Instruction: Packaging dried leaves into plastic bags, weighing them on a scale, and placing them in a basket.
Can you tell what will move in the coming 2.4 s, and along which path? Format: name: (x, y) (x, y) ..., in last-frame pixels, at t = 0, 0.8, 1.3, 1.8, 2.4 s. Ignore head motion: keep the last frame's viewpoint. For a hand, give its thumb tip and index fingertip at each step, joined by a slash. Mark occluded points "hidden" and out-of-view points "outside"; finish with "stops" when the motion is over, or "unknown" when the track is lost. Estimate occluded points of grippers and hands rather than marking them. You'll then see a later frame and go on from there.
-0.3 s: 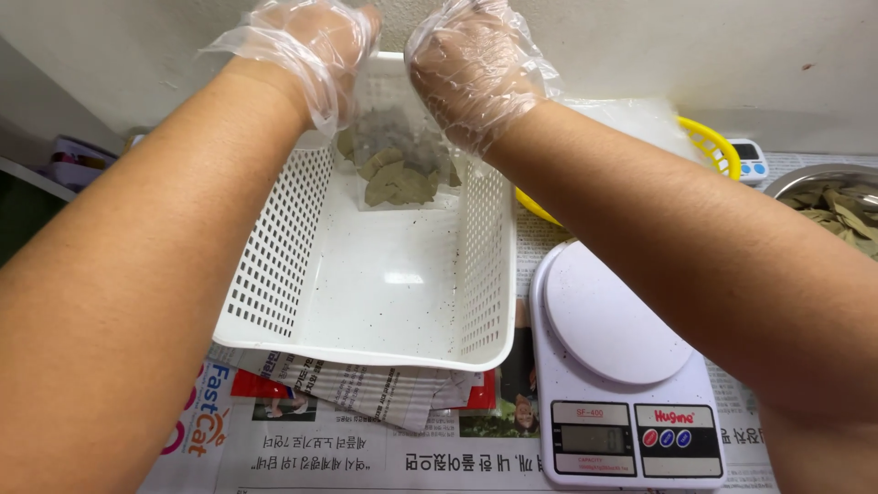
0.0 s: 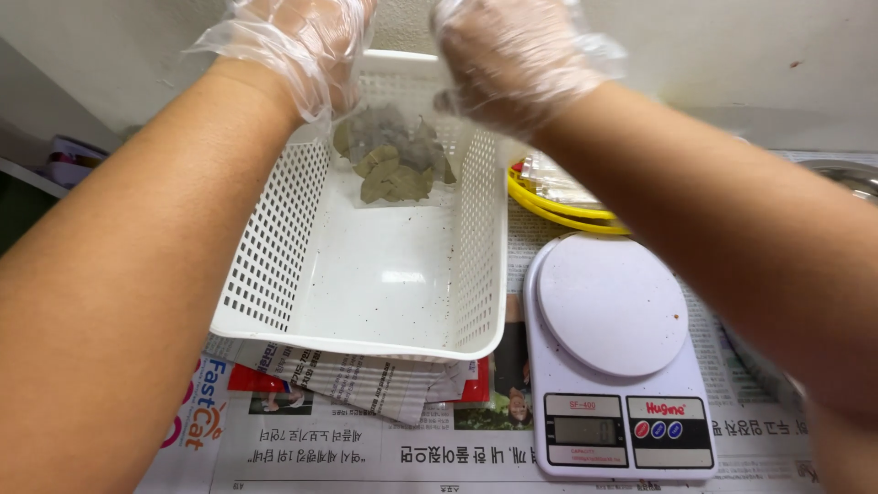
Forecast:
empty clear plastic bag: hidden hidden (596, 146) outside (781, 244)
left hand: (334, 96)/(345, 68) (596, 171)/(595, 157) (594, 160)/(582, 162) (823, 209)/(825, 230) (746, 234)/(725, 231)
right hand: (441, 105)/(468, 52) (861, 429)/(807, 375) (873, 427)/(833, 371) outside (820, 250)/(803, 264)

